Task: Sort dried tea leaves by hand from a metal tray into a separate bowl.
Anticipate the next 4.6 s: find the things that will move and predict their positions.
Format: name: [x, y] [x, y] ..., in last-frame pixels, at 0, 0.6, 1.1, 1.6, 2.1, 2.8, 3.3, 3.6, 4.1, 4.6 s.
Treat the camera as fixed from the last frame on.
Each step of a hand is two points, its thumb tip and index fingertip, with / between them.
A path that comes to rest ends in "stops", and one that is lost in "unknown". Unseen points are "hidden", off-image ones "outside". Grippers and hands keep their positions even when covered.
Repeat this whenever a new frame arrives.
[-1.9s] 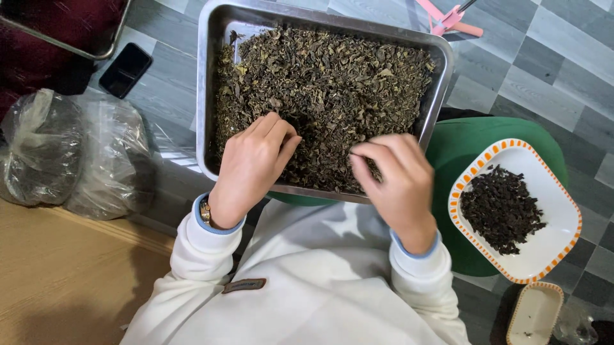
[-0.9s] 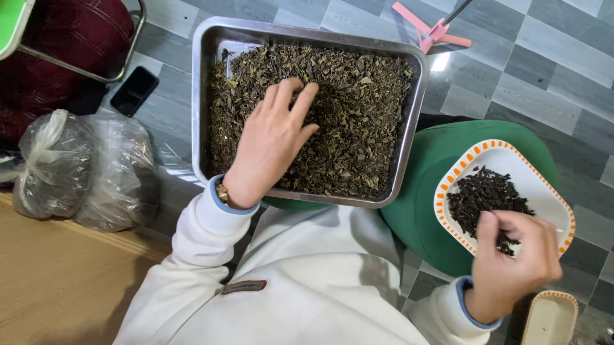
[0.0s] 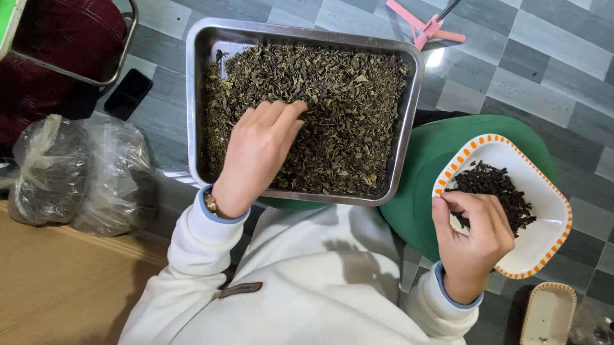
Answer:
left hand: [298, 122]/[300, 105] [320, 116]/[326, 106] [318, 121]/[319, 114] [328, 166]/[332, 162] [319, 167]/[316, 168] [305, 146]/[299, 137] [319, 154]/[318, 140] [317, 152]/[315, 141] [339, 155]/[339, 142] [335, 162]/[324, 147]
right hand: [439, 197]/[447, 198] [438, 199]/[447, 201] [420, 199]/[429, 197] [334, 166]/[333, 164] [379, 178]/[375, 176] [361, 164]/[363, 154] [346, 143]/[342, 132] [345, 140]/[344, 138] [349, 145]/[349, 144] [428, 186]/[428, 185]

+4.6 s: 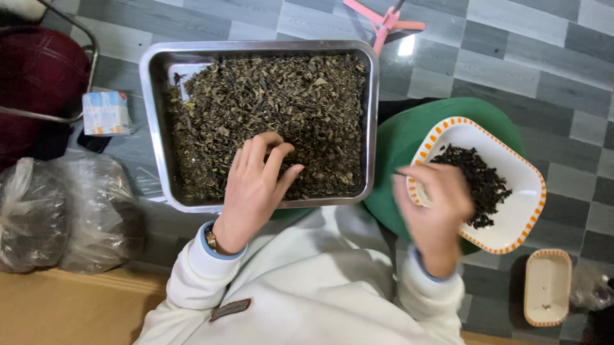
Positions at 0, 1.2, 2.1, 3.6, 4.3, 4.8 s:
left hand: [305, 163]/[291, 150] [258, 173]/[223, 122] [268, 162]/[246, 117] [282, 155]/[277, 138] [294, 152]/[287, 144] [281, 150]/[277, 144]
right hand: [401, 172]/[400, 172] [304, 161]/[309, 136] [286, 155]/[287, 129] [297, 149]/[293, 136] [311, 152]/[308, 141] [296, 158]/[293, 139]

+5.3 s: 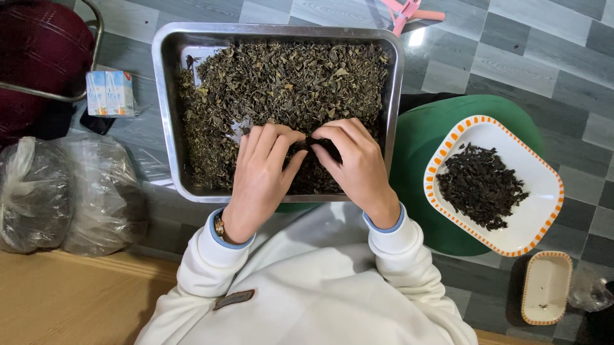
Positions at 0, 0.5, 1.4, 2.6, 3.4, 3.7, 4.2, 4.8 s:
pinch of dark dried tea leaves: [313, 143] [308, 143] [468, 204] hidden hidden hidden hidden hidden
pinch of dark dried tea leaves: hidden hidden hidden hidden [325, 137] [326, 138] [310, 145] [321, 146]
left hand: [305, 146]/[302, 137] [302, 145]/[298, 138] [291, 150]/[284, 137] [287, 132]/[283, 132] [292, 135]/[289, 127] [292, 133]/[288, 133] [306, 148]/[305, 149] [298, 145]/[297, 148]
right hand: [315, 142]/[313, 135] [313, 142]/[312, 139] [447, 182]/[455, 176] [307, 138]/[306, 128] [322, 136]/[321, 131] [322, 136]/[320, 132] [316, 143]/[313, 141] [323, 144]/[322, 144]

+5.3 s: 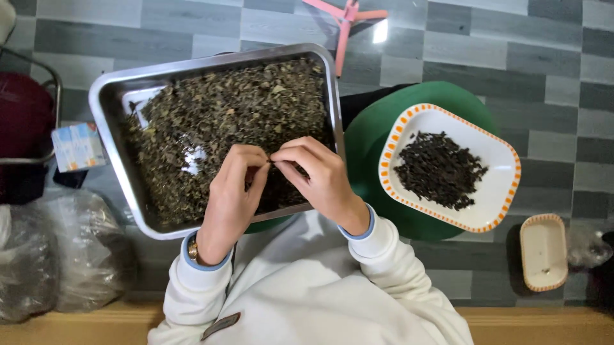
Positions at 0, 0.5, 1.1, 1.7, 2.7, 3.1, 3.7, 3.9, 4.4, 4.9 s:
pinch of dark dried tea leaves: [271, 160] [440, 168] hidden hidden hidden hidden hidden hidden hidden hidden
left hand: [264, 160]/[266, 165] [234, 156]/[230, 153] [222, 161]/[218, 155] [236, 173]/[236, 167] [243, 170]/[242, 163] [263, 164]/[264, 165] [286, 177]/[290, 173] [279, 176]/[284, 172] [277, 171]/[286, 169] [282, 169]/[292, 168]
right hand: [278, 154]/[273, 158] [445, 170]/[441, 168] [383, 200]/[380, 204] [275, 172]/[276, 159] [276, 165]/[277, 161] [281, 164]/[278, 157] [302, 171]/[295, 171] [389, 165]/[392, 166] [385, 183]/[399, 176] [388, 192]/[392, 186]

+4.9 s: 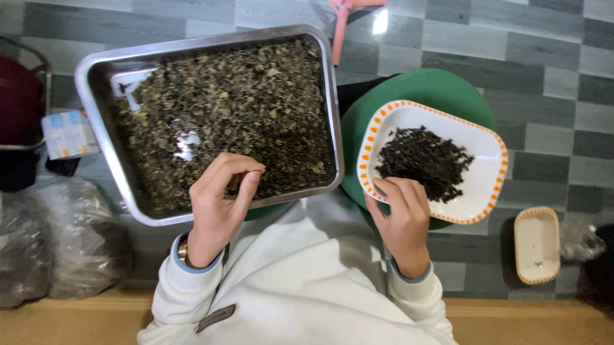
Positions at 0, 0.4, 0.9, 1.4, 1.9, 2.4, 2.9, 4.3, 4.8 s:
left hand: [254, 165]/[265, 164] [247, 165]/[233, 171] [251, 167]/[233, 145] [248, 159]/[238, 132] [250, 161]/[239, 130] [235, 156]/[235, 133] [226, 153]/[225, 140] [243, 153]/[243, 150] [242, 154]/[240, 153]
right hand: [370, 188]/[374, 182] [332, 196]/[340, 182] [261, 155]/[261, 137] [263, 149]/[255, 136] [262, 150]/[254, 136] [265, 149]/[256, 132] [269, 158]/[272, 150] stops

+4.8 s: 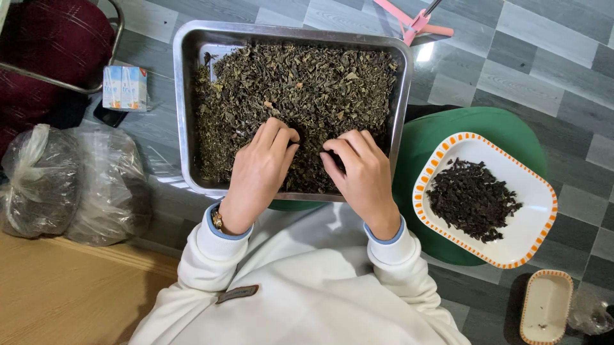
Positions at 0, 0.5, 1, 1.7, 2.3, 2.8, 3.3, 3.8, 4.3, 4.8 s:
pinch of dark dried tea leaves: [325, 150] [327, 151] [318, 152] [327, 157] [330, 158] [331, 164] [342, 164] [479, 215] hidden hidden
left hand: [295, 142]/[294, 141] [303, 146]/[303, 146] [310, 152]/[321, 144] [304, 146]/[310, 137] [312, 160]/[330, 158] [320, 168]/[330, 162] [329, 172]/[341, 163] [304, 155]/[298, 150] [285, 150]/[271, 112] [303, 151]/[286, 107]
right hand: [323, 150]/[326, 148] [325, 149]/[327, 150] [321, 153]/[320, 152] [326, 155]/[325, 154] [328, 160]/[323, 160] [328, 168]/[325, 164] [334, 168]/[340, 164] [462, 186]/[474, 192] [497, 209]/[509, 199] [312, 147]/[328, 117]

